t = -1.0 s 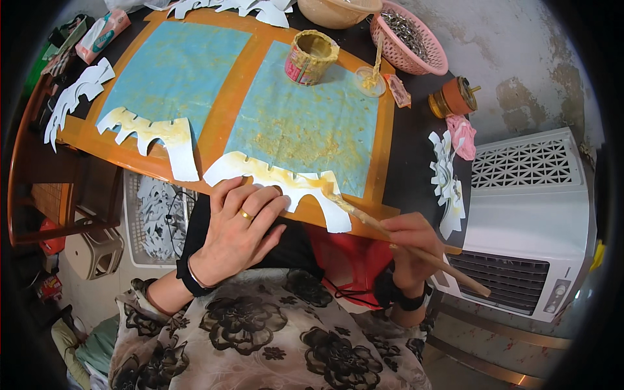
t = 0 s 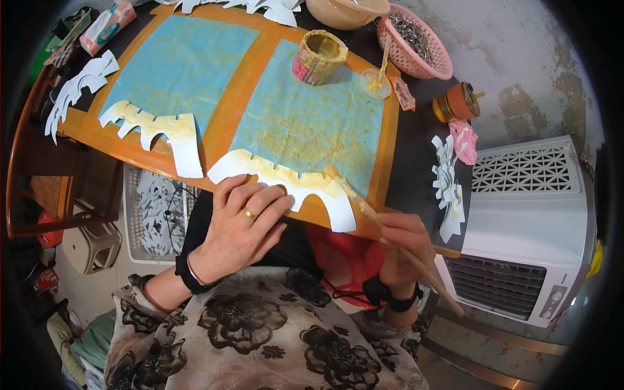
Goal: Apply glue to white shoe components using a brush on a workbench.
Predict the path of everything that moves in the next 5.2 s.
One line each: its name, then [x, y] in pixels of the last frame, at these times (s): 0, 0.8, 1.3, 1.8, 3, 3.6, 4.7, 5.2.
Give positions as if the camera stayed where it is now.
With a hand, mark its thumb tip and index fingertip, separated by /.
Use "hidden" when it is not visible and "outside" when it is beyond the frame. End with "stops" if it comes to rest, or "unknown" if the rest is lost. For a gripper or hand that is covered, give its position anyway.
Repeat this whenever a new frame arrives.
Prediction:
long wooden glue brush: [398, 243] [382, 238] [377, 235] [354, 225] [321, 222] [321, 218] [323, 189] [340, 184]
left hand: [277, 227]/[289, 200] [274, 227]/[287, 207] [271, 227]/[286, 207] [269, 229]/[285, 205] [267, 235]/[285, 210] stops
right hand: [383, 238]/[390, 232] [364, 235]/[370, 231] [362, 234]/[368, 231] [333, 225]/[338, 220] [297, 216]/[299, 207] [295, 215]/[298, 208] [314, 190]/[320, 182] [343, 185]/[344, 178]

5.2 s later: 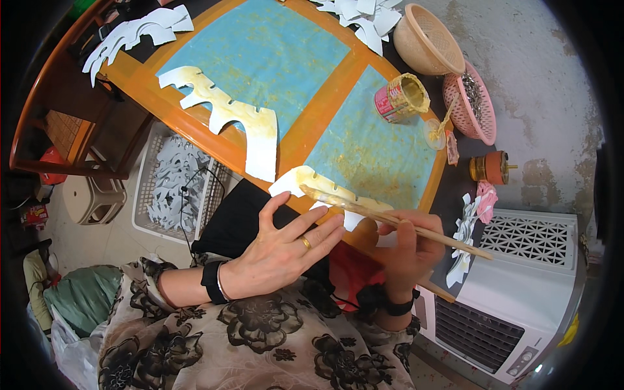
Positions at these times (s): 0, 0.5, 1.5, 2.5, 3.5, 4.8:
long wooden glue brush: [396, 222] [399, 221] [411, 240] [420, 254] [434, 269] [481, 225]
left hand: [307, 250]/[337, 230] [309, 248]/[338, 229] [301, 249]/[334, 229] [304, 250]/[341, 231] [301, 247]/[337, 228] [277, 216]/[301, 203]
right hand: [398, 223]/[400, 218] [400, 220]/[401, 213] [409, 238]/[413, 236] [424, 252]/[423, 251] [429, 265]/[433, 264] [487, 251]/[491, 244]

